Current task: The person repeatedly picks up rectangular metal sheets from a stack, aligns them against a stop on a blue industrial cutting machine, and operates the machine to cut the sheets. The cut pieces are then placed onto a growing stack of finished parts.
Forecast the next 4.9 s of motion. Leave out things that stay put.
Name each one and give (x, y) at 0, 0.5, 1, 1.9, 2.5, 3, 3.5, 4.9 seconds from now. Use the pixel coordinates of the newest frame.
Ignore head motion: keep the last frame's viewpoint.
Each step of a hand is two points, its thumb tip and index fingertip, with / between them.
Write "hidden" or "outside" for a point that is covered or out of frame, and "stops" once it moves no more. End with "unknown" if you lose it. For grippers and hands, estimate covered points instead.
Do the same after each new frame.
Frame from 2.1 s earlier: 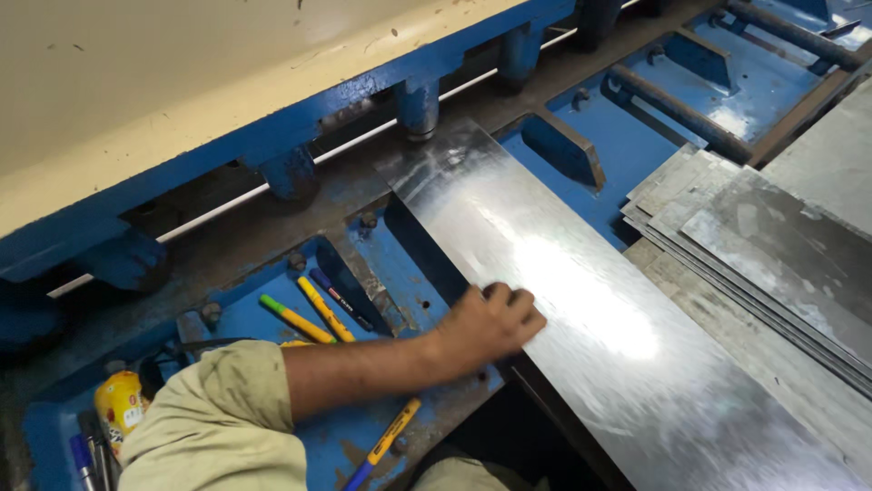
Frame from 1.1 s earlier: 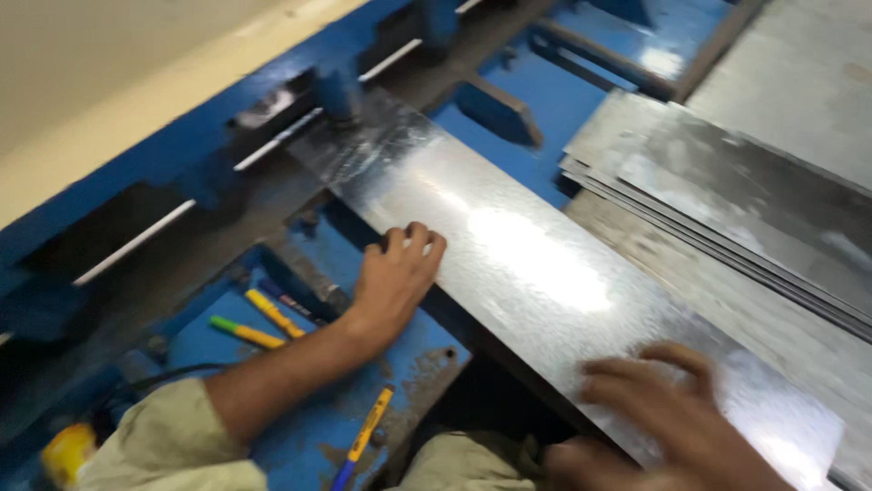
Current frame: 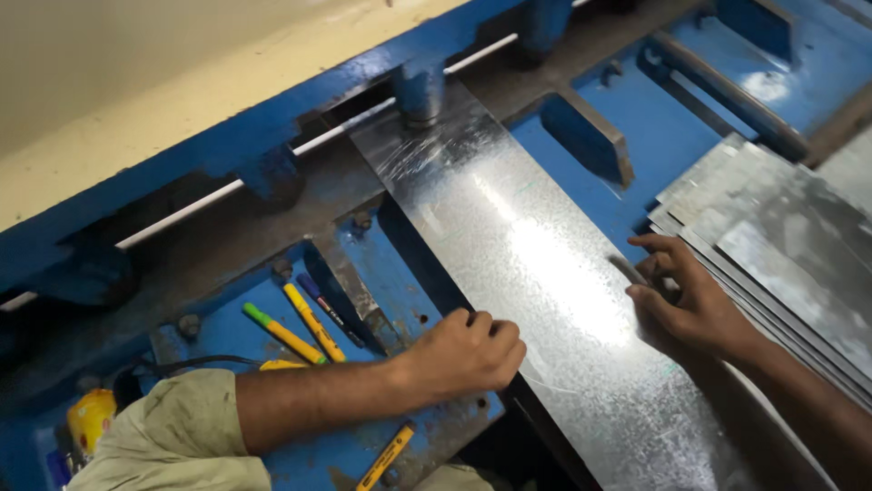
shiny galvanized metal sheet: (579, 307) (546, 291) (549, 276) (525, 228) (524, 235) (524, 232) (517, 237) (516, 233)
left hand: (493, 345)/(486, 343) (455, 278)/(465, 254) (442, 255)/(443, 243) (424, 223)/(404, 173) (423, 221)/(403, 174) (423, 234)/(399, 178) stops
right hand: (632, 290)/(632, 241) (603, 227)/(608, 180) (585, 227)/(592, 180) (593, 253)/(598, 216) (595, 255)/(598, 216) (588, 247)/(588, 211) stops

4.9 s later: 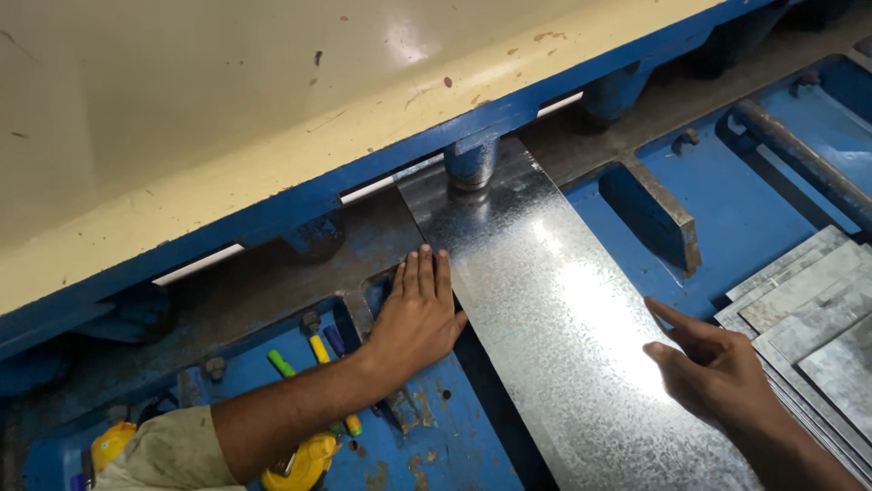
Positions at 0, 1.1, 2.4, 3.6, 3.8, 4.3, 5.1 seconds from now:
shiny galvanized metal sheet: (565, 325) (573, 333) (575, 357) (508, 261) (508, 251) (501, 252) (508, 254)
left hand: (464, 314)/(438, 255) (448, 335)/(459, 288) (473, 349)/(464, 291) (453, 315)/(462, 280) (465, 322)/(458, 273) (469, 330)/(452, 274) (472, 331)/(456, 272)
right hand: (647, 345)/(651, 306) (652, 349)/(650, 310) (713, 445)/(725, 331) (594, 325)/(599, 256) (587, 320)/(601, 250) (578, 319)/(595, 250) (578, 320)/(596, 251)

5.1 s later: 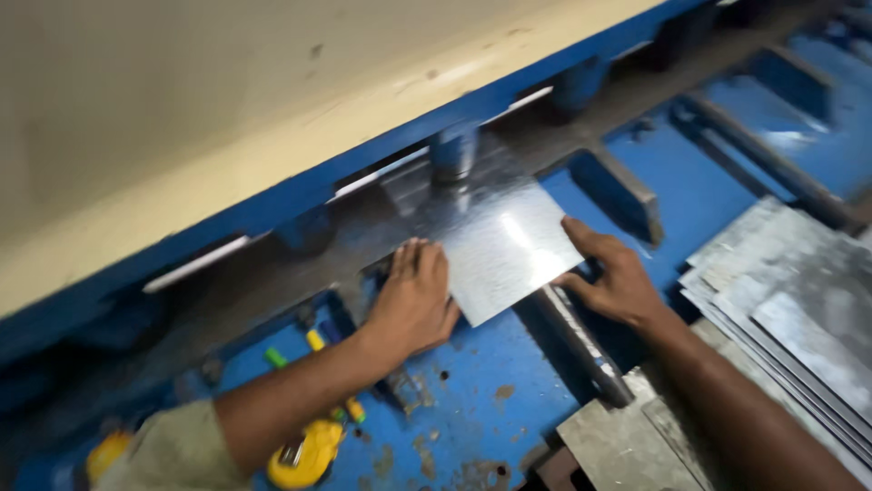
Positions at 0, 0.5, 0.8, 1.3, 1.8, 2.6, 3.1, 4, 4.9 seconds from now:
left hand: (458, 302)/(438, 248) (457, 300)/(439, 245) (458, 300)/(439, 244) (460, 301)/(439, 247) (452, 303)/(434, 248) (451, 306)/(431, 245) (473, 298)/(434, 244) (428, 307)/(431, 304) outside
right hand: (553, 283)/(565, 219) (555, 279)/(568, 216) (556, 280)/(569, 216) (555, 281)/(568, 215) (556, 284)/(567, 220) (549, 280)/(558, 217) (558, 276)/(560, 220) (537, 222)/(536, 186) outside

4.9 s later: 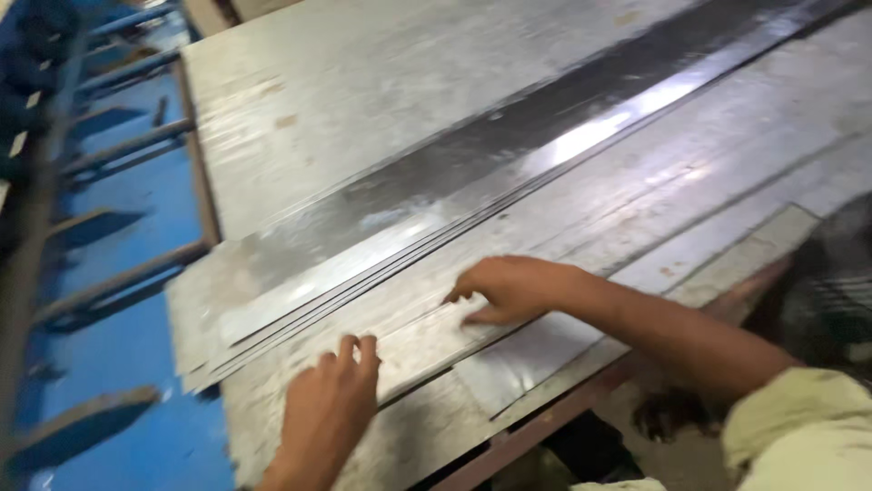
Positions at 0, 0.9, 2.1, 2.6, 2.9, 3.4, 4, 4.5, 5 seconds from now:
long metal sheet with marker ticks: (531, 157) (500, 202) (415, 276) (374, 328) (307, 406) outside outside (224, 476) outside
left hand: (360, 368)/(355, 342) (332, 334)/(262, 304) (223, 396)/(186, 391) (186, 451)/(139, 439) outside outside outside outside outside
right hand: (463, 323)/(446, 299) (429, 241)/(443, 207) (479, 271)/(476, 250) (478, 347)/(467, 310) (458, 406)/(421, 352) (405, 479)/(339, 451) (394, 443)/(362, 448) (348, 430)/(321, 440) outside

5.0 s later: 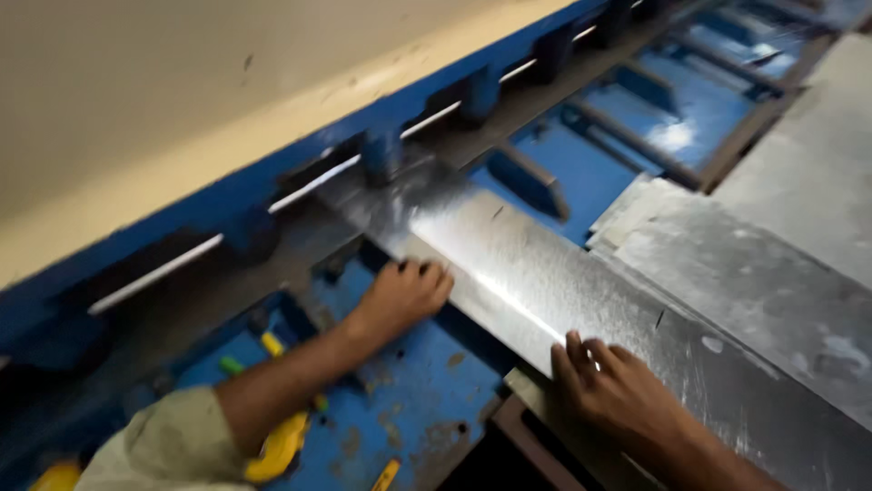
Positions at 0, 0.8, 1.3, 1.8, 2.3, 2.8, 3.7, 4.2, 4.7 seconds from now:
long metal sheet with marker ticks: (606, 314) (543, 303) (515, 292) (512, 305) (495, 289) (494, 280) (487, 297) (490, 311) (474, 308)
left hand: (431, 291)/(437, 280) (440, 311)/(453, 284) (439, 303)/(431, 289) (404, 292)/(404, 281) (393, 278)/(389, 262) (391, 274)/(392, 262) (376, 292)/(379, 270) (376, 298)/(369, 271) (401, 310)/(409, 268)
right hand: (581, 387)/(561, 350) (582, 248)/(588, 230) (584, 266)/(582, 251) (560, 262)/(556, 251) (551, 262)/(549, 251) (560, 268)/(556, 257) (545, 283)/(538, 263) (537, 293)/(530, 272) (473, 203)/(486, 171)

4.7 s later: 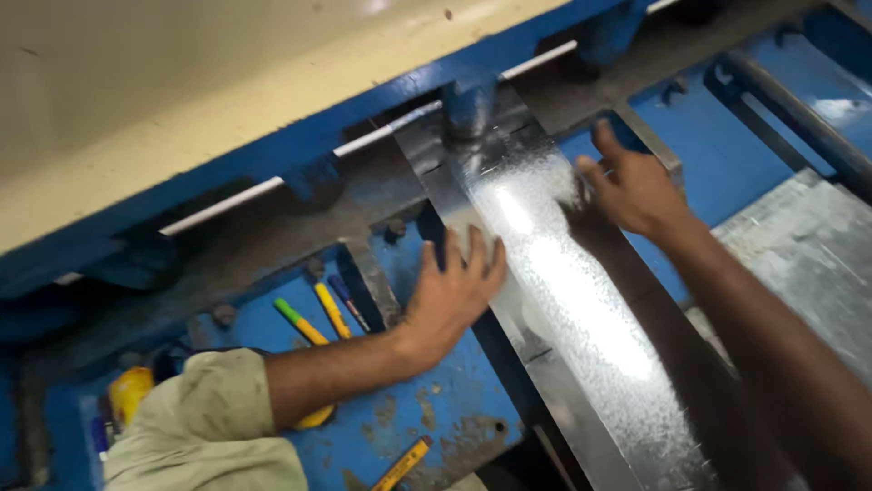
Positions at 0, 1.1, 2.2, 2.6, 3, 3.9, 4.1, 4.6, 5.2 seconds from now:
long metal sheet with marker ticks: (559, 293) (564, 281) (565, 278) (562, 277) (564, 276) (561, 271) (547, 267) (553, 270) (566, 285)
left hand: (476, 279)/(494, 235) (459, 222)/(457, 205) (450, 221)/(446, 208) (443, 223)/(442, 208) (446, 223)/(443, 210) (446, 225)/(448, 205) (444, 227)/(446, 204) (447, 223)/(448, 202) (455, 267)/(458, 231)
right hand: (586, 167)/(610, 128) (646, 308)/(648, 266) (637, 298)/(634, 253) (635, 298)/(628, 254) (632, 295)/(625, 252) (642, 295)/(640, 256) (634, 296)/(632, 256) (635, 296)/(629, 258) (629, 282)/(625, 247)

